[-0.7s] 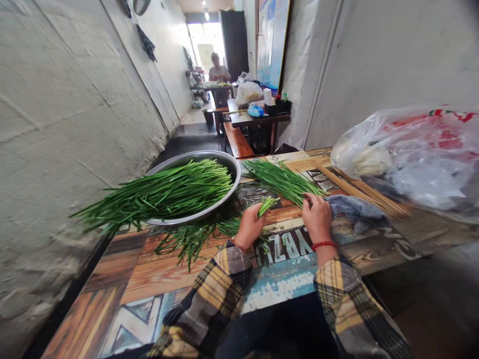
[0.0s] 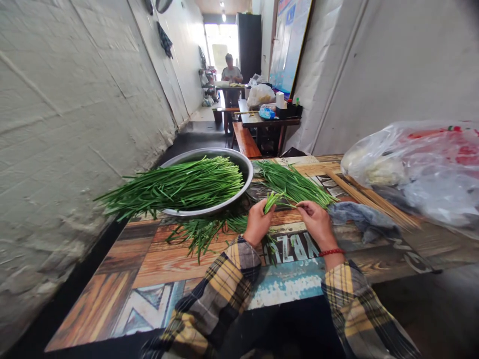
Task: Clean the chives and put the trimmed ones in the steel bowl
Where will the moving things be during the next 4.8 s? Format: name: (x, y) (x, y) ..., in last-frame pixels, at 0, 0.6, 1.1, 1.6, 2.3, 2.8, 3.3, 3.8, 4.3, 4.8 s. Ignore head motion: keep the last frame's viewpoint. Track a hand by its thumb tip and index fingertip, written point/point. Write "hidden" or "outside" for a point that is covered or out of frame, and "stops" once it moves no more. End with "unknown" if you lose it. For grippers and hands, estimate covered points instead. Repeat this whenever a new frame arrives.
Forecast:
left hand: (274, 206)/(273, 212) (278, 214)/(275, 218) (280, 213)/(274, 222) (279, 212)/(273, 220) (270, 205)/(270, 209) (269, 201)/(270, 201) (278, 210)/(277, 214) stops
right hand: (298, 208)/(296, 207) (295, 208)/(294, 205) (287, 212)/(287, 205) (292, 210)/(289, 207) (291, 209)/(290, 212) (294, 208)/(290, 209) (295, 204)/(292, 207) (294, 204)/(290, 204) (296, 206)/(295, 201) (290, 209)/(287, 211)

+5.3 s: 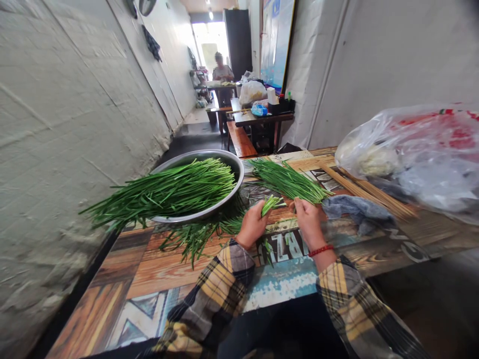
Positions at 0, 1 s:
right hand: (294, 199)/(289, 208) (274, 219)/(275, 196)

